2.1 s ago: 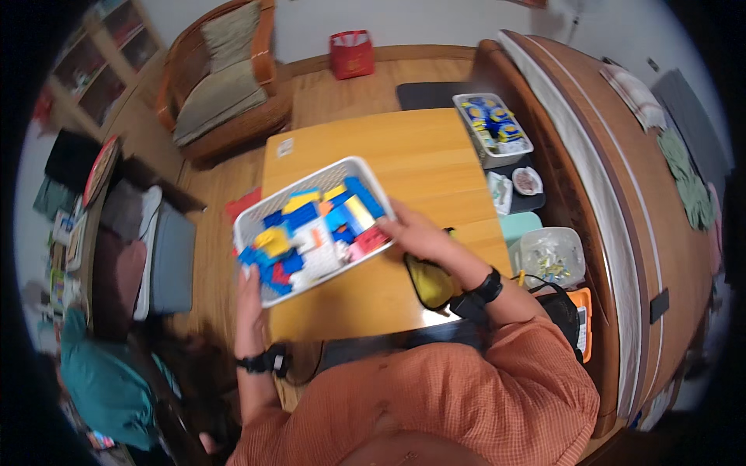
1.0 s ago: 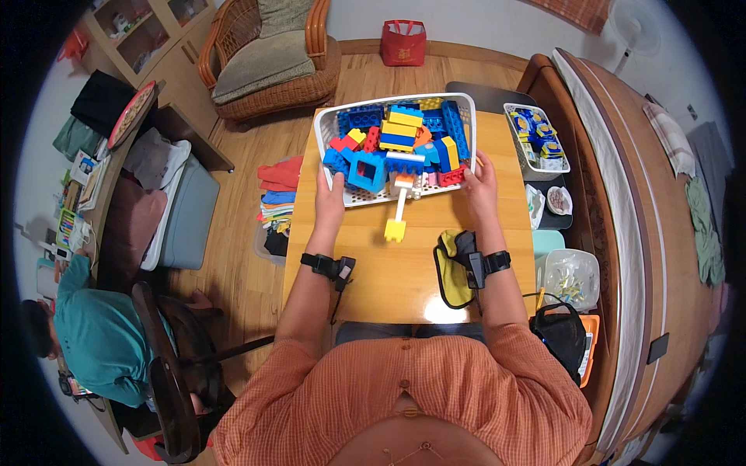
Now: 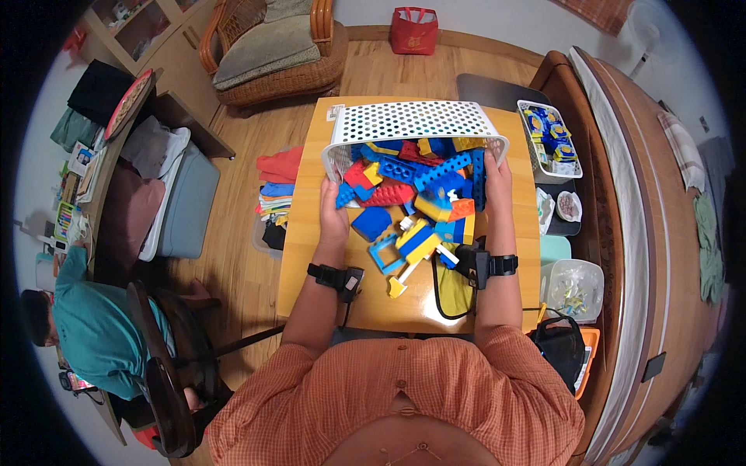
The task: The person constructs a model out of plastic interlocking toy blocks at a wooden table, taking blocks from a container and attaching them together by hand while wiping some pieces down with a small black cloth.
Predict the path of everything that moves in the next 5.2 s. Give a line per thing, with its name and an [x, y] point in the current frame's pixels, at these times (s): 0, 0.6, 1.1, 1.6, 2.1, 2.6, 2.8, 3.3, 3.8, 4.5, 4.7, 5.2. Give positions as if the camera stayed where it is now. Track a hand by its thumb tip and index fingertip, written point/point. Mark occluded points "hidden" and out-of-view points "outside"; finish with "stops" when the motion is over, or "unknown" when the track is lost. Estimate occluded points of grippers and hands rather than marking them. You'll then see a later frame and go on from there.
white perforated plastic basket: [414, 140] [426, 140] [448, 122] [456, 110] [455, 109] [464, 113] [463, 112] [485, 101] [504, 103] [490, 63] [322, 179] [232, 192]
yellow-blue-yellow block stack: [417, 241] [366, 313] [366, 313] [366, 313] [366, 313] [366, 313] [366, 313] [378, 286] stops
long red brick: [387, 195] [374, 217] stops
pile of colorful toy blocks: [414, 186] [419, 203] [425, 189] [431, 182] [435, 180] [434, 179] [433, 182] [435, 173] stops
dark blue square block stack: [371, 223] [366, 236] stops
left hand: [327, 182]/[337, 163] [318, 186]/[338, 165] [329, 184]/[341, 167] [334, 182]/[345, 168] [337, 181]/[348, 169] [357, 254]/[334, 211] [369, 323]/[357, 259] [392, 309]/[386, 260] [396, 302]/[387, 254] [385, 297]/[364, 244] [280, 288]/[261, 232] [234, 268]/[230, 249]
right hand: [488, 151]/[484, 144] [499, 162]/[499, 154] [510, 164]/[517, 152] [511, 147]/[515, 137] [508, 136]/[514, 130] [519, 152]/[521, 145] [524, 146]/[530, 135] [539, 147]/[548, 134] [550, 153]/[563, 140] [553, 134]/[557, 124] [451, 144]/[449, 120] [347, 183]/[351, 151]

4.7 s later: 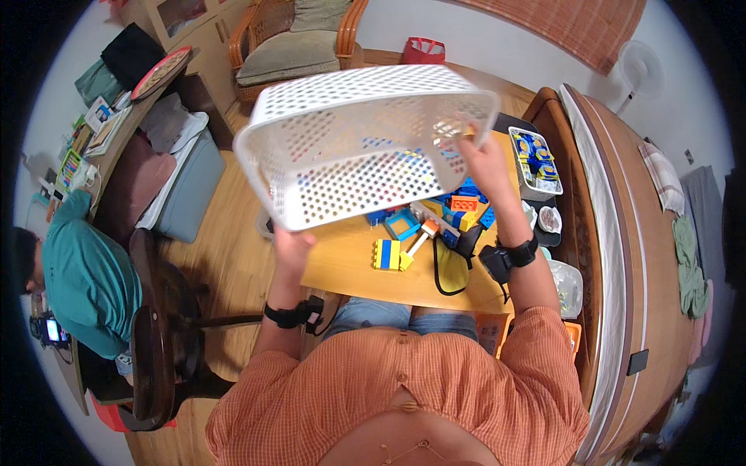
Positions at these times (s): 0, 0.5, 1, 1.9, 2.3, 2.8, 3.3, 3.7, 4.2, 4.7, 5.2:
white perforated plastic basket: [364, 146] [268, 157] [330, 107] [359, 126] stops
black and yellow cloth: [453, 262] [453, 262] [453, 262] [453, 262] [453, 262] [449, 259] [488, 261] [506, 256] [475, 271] [489, 259] [477, 269]
yellow-blue-yellow block stack: [387, 254] [387, 254] [387, 254] [387, 254] [387, 254] [382, 257] [381, 256] [376, 252] [366, 242] stops
left hand: [311, 232]/[294, 190] [250, 231]/[246, 216] [300, 132]/[305, 127] [336, 201]/[317, 187] [398, 274]/[402, 237] [386, 270]/[385, 239] [388, 270]/[382, 241] [379, 264]/[373, 236] [367, 250]/[359, 227] stops
right hand: [460, 135]/[460, 121] [382, 152]/[383, 134] [435, 202]/[429, 188] [490, 232]/[488, 223] [506, 249]/[507, 249] [451, 268]/[468, 237] [495, 254]/[493, 249] [525, 255]/[515, 247] [497, 273]/[500, 271] [516, 250]/[513, 248] [541, 259]/[530, 261]

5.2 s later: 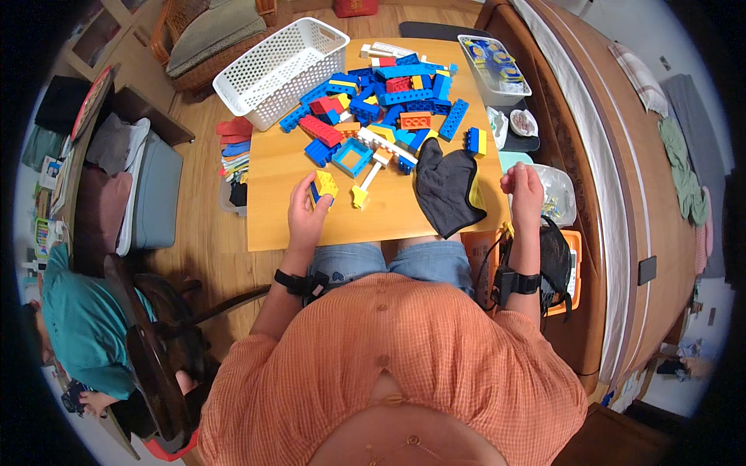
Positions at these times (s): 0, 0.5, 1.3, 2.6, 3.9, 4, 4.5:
black and yellow cloth: [448, 189] [439, 193] [395, 207] [416, 173] [387, 194] [384, 194] [399, 186]
yellow-blue-yellow block stack: [323, 188] [319, 190] [388, 151] [377, 165] [380, 162] [371, 165] [355, 163]
left hand: [327, 198]/[313, 176] [322, 198]/[308, 176] [367, 157]/[388, 132] [353, 152]/[373, 144] [353, 159]/[379, 146] [345, 163]/[372, 146] [349, 167]/[358, 139]
right hand: [518, 165]/[506, 169] [454, 184]/[453, 183] [398, 186]/[395, 150] [417, 156]/[417, 135] [380, 201]/[373, 181] [386, 192]/[381, 172] [391, 182]/[388, 163]

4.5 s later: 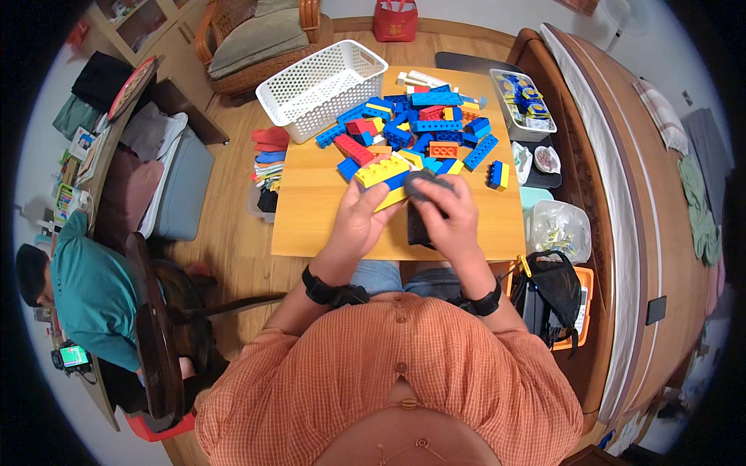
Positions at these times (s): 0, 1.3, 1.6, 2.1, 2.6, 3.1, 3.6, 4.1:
black and yellow cloth: [423, 207] [420, 215] [418, 215] [386, 212] [389, 214] [395, 217] [397, 210] [390, 197]
yellow-blue-yellow block stack: [385, 182] [379, 195] [387, 209] [387, 180] [381, 180] [377, 188] [367, 207] [370, 172]
left hand: [379, 184]/[390, 160] [373, 194]/[381, 161] [381, 202]/[391, 180] [361, 169]/[378, 159] [357, 170]/[389, 166] [359, 189]/[383, 181] [388, 219]/[383, 185] [357, 172]/[379, 158]
right hand: [416, 202]/[415, 184] [414, 208]/[411, 189] [411, 202]/[408, 184] [388, 224]/[381, 207] [390, 220]/[383, 203] [396, 226]/[388, 209] [395, 212]/[390, 193] [389, 208]/[384, 191]

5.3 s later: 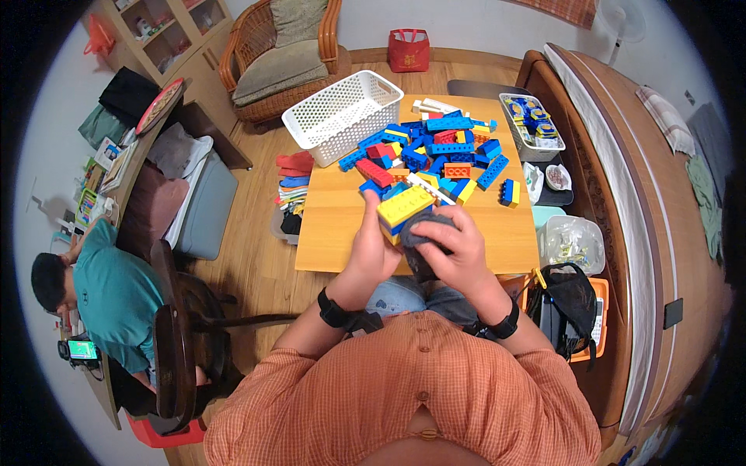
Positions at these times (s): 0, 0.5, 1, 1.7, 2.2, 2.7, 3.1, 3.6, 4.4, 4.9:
black and yellow cloth: [424, 239] [427, 235] [440, 216] [432, 226] [480, 236] [470, 239] [461, 229] [400, 217] [420, 214] [408, 219]
yellow-blue-yellow block stack: [404, 212] [395, 221] [389, 212] [362, 144] [331, 133] [324, 144] stops
long red brick: [374, 172] [374, 172] [374, 172] [374, 172] [374, 172] [378, 171] [380, 148] [395, 167] [393, 189] [378, 174]
left hand: [365, 193]/[412, 189] [410, 255]/[395, 192] [379, 222]/[402, 196] [347, 149]/[353, 136] [329, 133]/[322, 127] [365, 169]/[376, 163] [379, 170]/[385, 151] [380, 175]/[394, 162] [377, 183]/[408, 182] [363, 172]/[386, 166]
right hand: [419, 247]/[415, 230] [426, 237]/[420, 220] [432, 202]/[431, 188] [427, 223]/[422, 209] [480, 221]/[482, 213] [469, 223]/[471, 215] [457, 209]/[458, 201] [398, 220]/[392, 205] [410, 200]/[409, 189] [402, 225]/[400, 212]

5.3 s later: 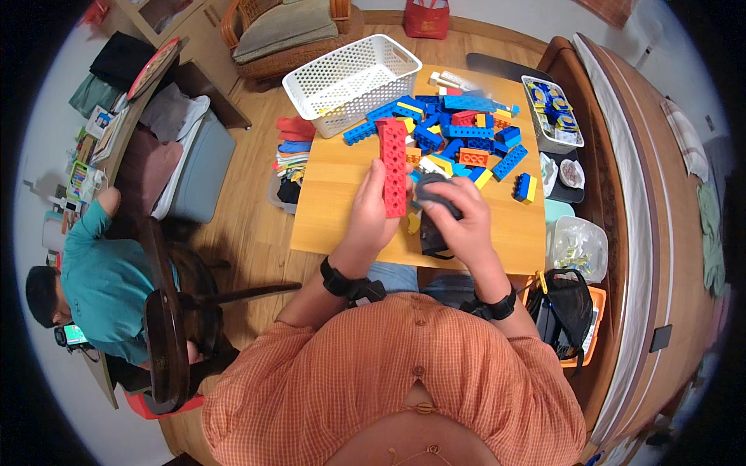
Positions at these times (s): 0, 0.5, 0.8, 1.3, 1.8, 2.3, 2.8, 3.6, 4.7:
black and yellow cloth: [434, 212] [435, 184] [413, 233] [431, 180] [439, 224] [405, 219] [455, 255] [458, 260] [428, 183]
long red brick: [393, 168] [411, 187] [386, 165] [410, 187] [394, 182] [383, 170] [316, 61] [329, 105] [329, 105]
long blue brick: [359, 133] [359, 133] [359, 133] [359, 133] [359, 133] [359, 133] [359, 133] [371, 116] [399, 193]
left hand: [374, 162]/[401, 158] [395, 177]/[415, 166] [375, 159]/[383, 140] [393, 165]/[408, 146] [378, 162]/[399, 154] [367, 152]/[396, 157] [319, 69]/[318, 66] [375, 115]/[372, 104] [383, 191]/[400, 174]
right hand: [429, 204]/[430, 188] [430, 181]/[432, 167] [409, 232]/[406, 218] [425, 177]/[424, 163] [432, 213]/[430, 200] [399, 217]/[397, 203] [445, 243]/[445, 235] [450, 248]/[450, 239] [420, 175]/[422, 160]

